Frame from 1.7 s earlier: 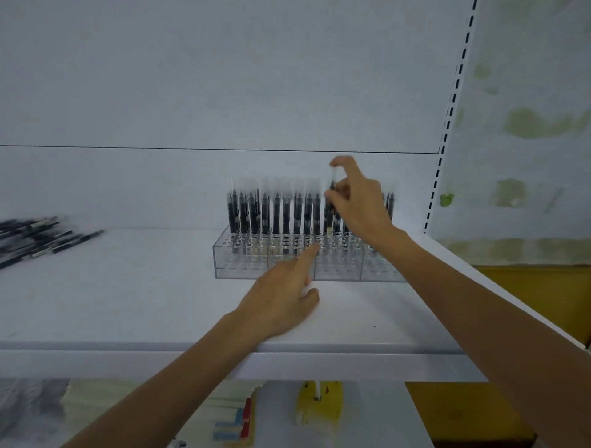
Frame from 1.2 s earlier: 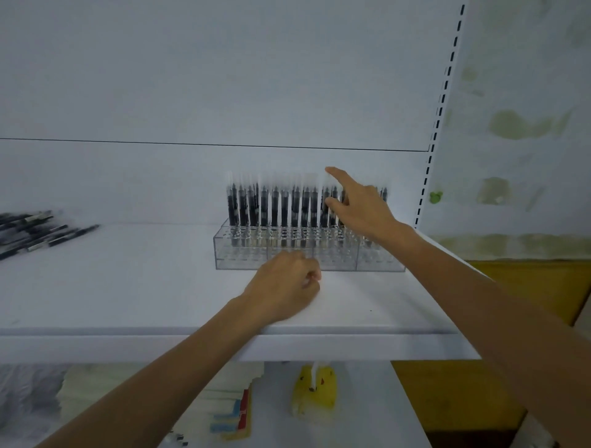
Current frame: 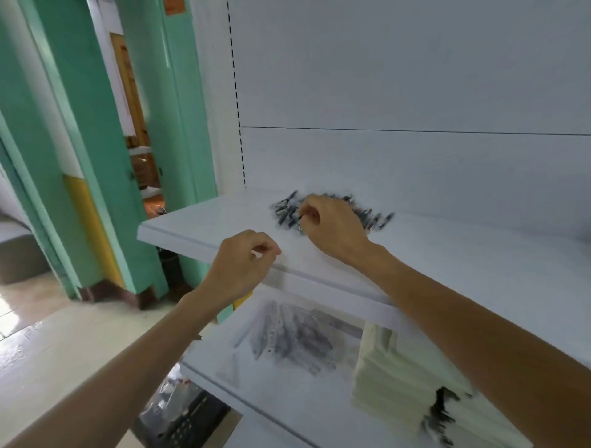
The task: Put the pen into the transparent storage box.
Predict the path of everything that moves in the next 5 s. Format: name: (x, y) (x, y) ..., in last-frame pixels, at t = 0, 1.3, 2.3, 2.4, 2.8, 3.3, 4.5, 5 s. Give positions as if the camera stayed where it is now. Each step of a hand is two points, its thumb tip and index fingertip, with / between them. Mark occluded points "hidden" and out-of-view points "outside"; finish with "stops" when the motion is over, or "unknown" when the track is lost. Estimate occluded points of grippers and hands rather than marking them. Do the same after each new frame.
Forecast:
black pen with clear cap: hidden hidden (288, 178) (297, 170) (399, 201) outside outside outside
black pen with clear cap: hidden hidden hidden hidden (338, 185) outside outside outside
black pen with clear cap: hidden (257, 201) (251, 184) (254, 178) (335, 184) outside outside outside
left hand: (271, 250)/(281, 254) (262, 204)/(268, 205) (252, 187)/(241, 196) (255, 182)/(244, 192) (337, 189)/(330, 198) outside outside outside
right hand: (307, 215)/(301, 214) (272, 197)/(273, 200) (290, 166)/(304, 144) (299, 158)/(315, 135) (405, 181)/(426, 148) outside outside outside

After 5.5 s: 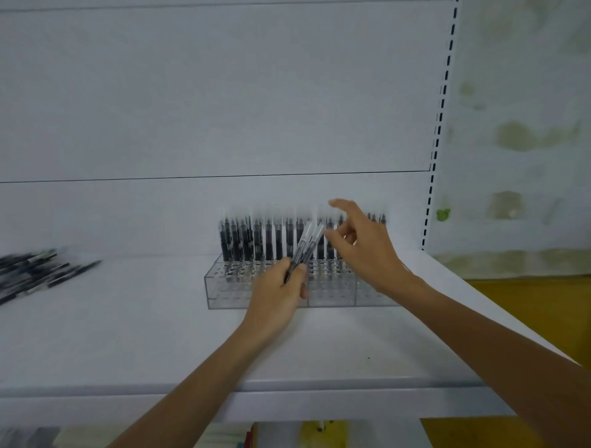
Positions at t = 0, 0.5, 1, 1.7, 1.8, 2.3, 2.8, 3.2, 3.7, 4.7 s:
black pen with clear cap: (309, 248) (369, 208) (355, 214) (349, 237) (348, 236) hidden hidden hidden hidden hidden
black pen with clear cap: (298, 251) (308, 262) (295, 259) (296, 260) (296, 260) (345, 231) (364, 212) (358, 234) hidden hidden
left hand: (303, 261)/(309, 277) (311, 268)/(316, 282) (298, 267)/(299, 289) (300, 268)/(299, 288) (300, 267)/(301, 288) (335, 279)/(340, 278) (340, 313)/(343, 306) (340, 313)/(344, 306) (137, 318)/(150, 309) outside
right hand: (326, 230)/(325, 199) (380, 192)/(399, 162) (356, 201)/(355, 166) (341, 234)/(337, 198) (341, 228)/(342, 188) (349, 203)/(362, 171) (363, 195)/(372, 164) (352, 218)/(350, 199) (168, 236)/(171, 232) outside

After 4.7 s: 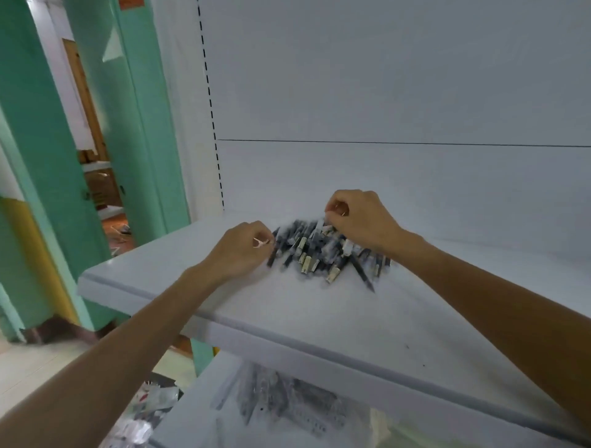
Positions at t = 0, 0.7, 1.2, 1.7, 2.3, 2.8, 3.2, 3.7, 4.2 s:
black pen with clear cap: hidden hidden (269, 259) (264, 218) (291, 168) (537, 240) hidden outside outside
black pen with clear cap: hidden (263, 243) (241, 237) (226, 209) (243, 206) (457, 286) outside outside outside
black pen with clear cap: hidden (244, 258) hidden hidden hidden hidden hidden outside outside
left hand: (271, 243)/(274, 240) (268, 238)/(256, 234) (237, 239)/(237, 233) (231, 208)/(227, 221) (244, 206)/(247, 210) (474, 290)/(473, 301) outside outside outside
right hand: (328, 213)/(325, 215) (278, 222)/(274, 219) (259, 231)/(277, 228) (276, 214)/(274, 217) (285, 195)/(282, 188) (509, 276)/(538, 243) outside unknown

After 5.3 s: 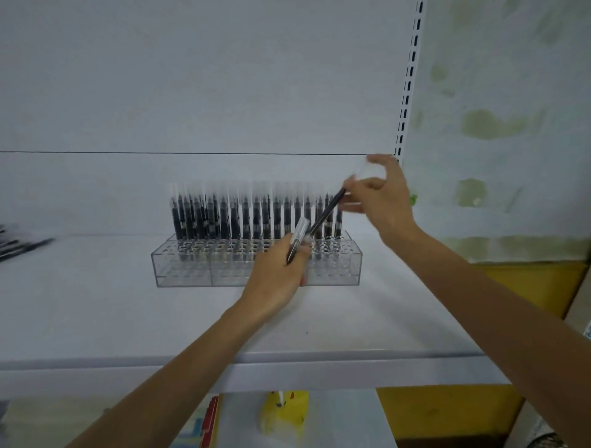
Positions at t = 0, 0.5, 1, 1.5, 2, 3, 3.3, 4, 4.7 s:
black pen with clear cap: (332, 204) (342, 195) (332, 211) hidden hidden hidden hidden hidden hidden
black pen with clear cap: (295, 244) (290, 251) (293, 252) (300, 230) (363, 189) hidden hidden hidden hidden
left hand: (311, 240)/(316, 250) (295, 249)/(297, 261) (299, 250)/(301, 262) (308, 226)/(311, 236) (321, 296)/(328, 285) (215, 291)/(226, 275) outside outside outside
right hand: (346, 183)/(359, 161) (345, 176)/(347, 147) (334, 196)/(330, 170) (299, 222)/(305, 205) (377, 166)/(378, 141) (287, 215)/(278, 175) (15, 273)/(13, 236) outside outside

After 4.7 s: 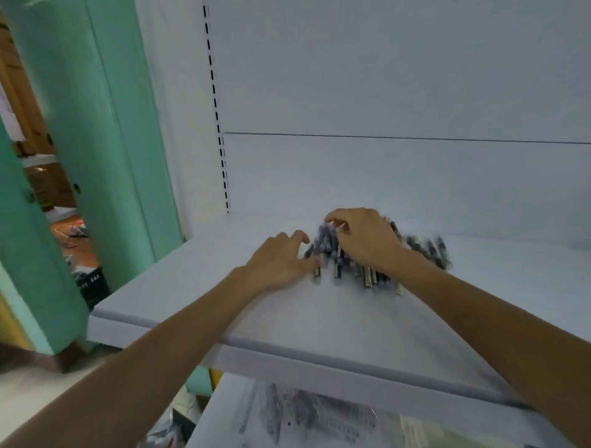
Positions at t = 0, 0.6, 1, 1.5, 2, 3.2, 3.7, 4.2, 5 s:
black pen with clear cap: hidden (317, 236) (312, 234) (299, 237) (436, 171) outside outside outside hidden
black pen with clear cap: (311, 251) (288, 247) (286, 236) (273, 223) (339, 203) outside outside outside outside
left hand: (321, 256)/(307, 237) (289, 247)/(273, 244) (280, 241)/(270, 247) (271, 234)/(265, 231) (340, 207)/(334, 217) outside outside outside outside
right hand: (342, 224)/(324, 216) (301, 244)/(324, 242) (314, 240)/(319, 233) (301, 232)/(307, 229) (437, 180)/(434, 189) outside outside outside outside

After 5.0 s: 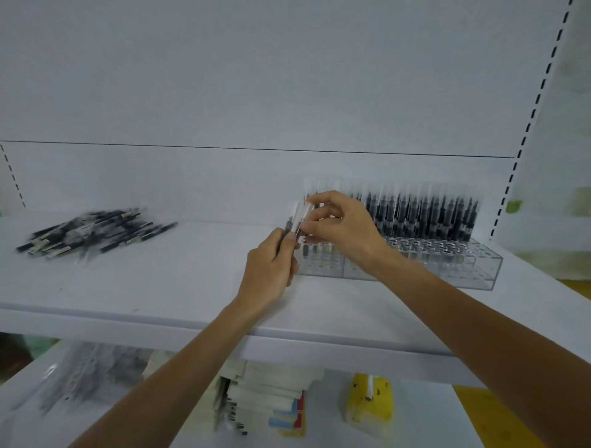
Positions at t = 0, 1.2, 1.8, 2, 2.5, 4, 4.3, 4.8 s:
black pen with clear cap: (301, 226) (326, 197) (316, 219) (316, 220) (316, 220) (316, 220) hidden hidden
black pen with clear cap: (286, 231) (289, 251) (288, 245) (289, 240) (325, 200) (321, 222) hidden hidden
left hand: (289, 229)/(298, 245) (295, 252)/(299, 261) (296, 245)/(299, 255) (299, 238)/(304, 247) (332, 273)/(323, 255) (310, 267)/(322, 274) (173, 252)/(182, 252) outside
right hand: (299, 225)/(302, 202) (331, 170)/(332, 149) (321, 207)/(316, 173) (327, 195)/(323, 163) (322, 179)/(329, 144) (335, 205)/(336, 154) (213, 185)/(206, 136) (43, 224)/(45, 211)

